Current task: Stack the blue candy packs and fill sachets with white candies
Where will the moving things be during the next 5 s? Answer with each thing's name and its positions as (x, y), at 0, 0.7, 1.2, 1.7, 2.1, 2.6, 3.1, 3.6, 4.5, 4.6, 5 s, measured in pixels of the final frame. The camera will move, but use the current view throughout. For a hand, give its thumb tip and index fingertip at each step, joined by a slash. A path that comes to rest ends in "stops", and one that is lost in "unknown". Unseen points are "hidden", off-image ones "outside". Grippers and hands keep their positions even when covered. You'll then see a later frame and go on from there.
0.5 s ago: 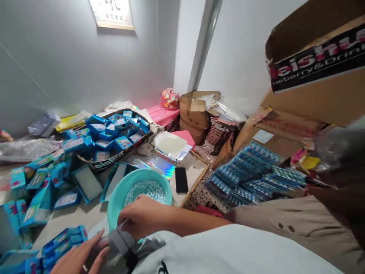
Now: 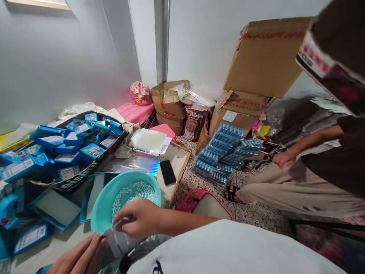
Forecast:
holographic sticker sheet: (113, 245) (116, 255) (113, 247) (136, 204) (134, 213) stops
right hand: (120, 229)/(112, 228) (120, 241)/(115, 239) (128, 230)/(124, 227) (145, 199)/(144, 195) outside/(63, 268) outside outside outside outside outside outside

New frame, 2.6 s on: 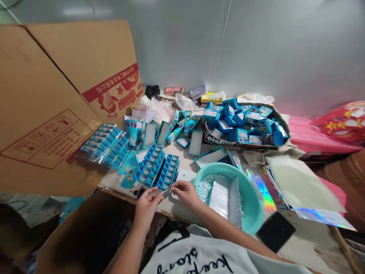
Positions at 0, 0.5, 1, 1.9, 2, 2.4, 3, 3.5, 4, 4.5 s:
small holographic sticker strip: (166, 190) (180, 186) (164, 202) (144, 200) (141, 198) (138, 189) (115, 194) (118, 207) (113, 211) (112, 201)
left hand: (163, 192)/(157, 188) (158, 191)/(156, 190) (159, 203)/(163, 195) (134, 201)/(139, 206) (131, 197)/(136, 204) (132, 187)/(135, 194) (115, 202)/(121, 199) (124, 216)/(124, 203) (113, 216)/(118, 213) (108, 205)/(115, 201)
right hand: (168, 188)/(170, 190) (182, 186)/(184, 186) (165, 200)/(169, 199) (147, 200)/(154, 197) (144, 197)/(151, 193) (142, 189)/(147, 192) (119, 196)/(114, 196) (114, 208)/(118, 209) (105, 213)/(117, 200) (108, 198)/(119, 194)

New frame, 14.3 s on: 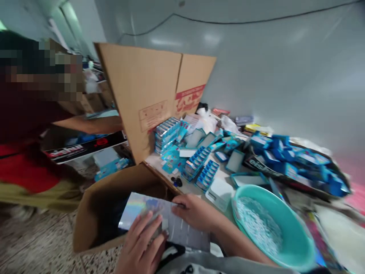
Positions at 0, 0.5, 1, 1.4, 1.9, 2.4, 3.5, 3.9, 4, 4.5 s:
holographic sticker sheet: (164, 221) (243, 192) (248, 183) (248, 183) (248, 183) (248, 183) (249, 185) (255, 158) (254, 158) (222, 160)
small holographic sticker strip: hidden (192, 174) (205, 158) (195, 152) (192, 154) (192, 156) hidden hidden hidden hidden
left hand: (158, 237)/(166, 235) (195, 176)/(188, 174) (204, 158)/(196, 156) (201, 155)/(194, 147) (192, 151)/(191, 153) (192, 153)/(194, 153) unknown
right hand: (173, 209)/(180, 215) (249, 186)/(247, 186) (213, 158)/(208, 155) (198, 153)/(196, 153) (195, 151)/(196, 154) (196, 158)/(196, 159) (255, 181)/(257, 176) (255, 158)/(248, 157) (248, 157)/(243, 155) (236, 157)/(231, 151)

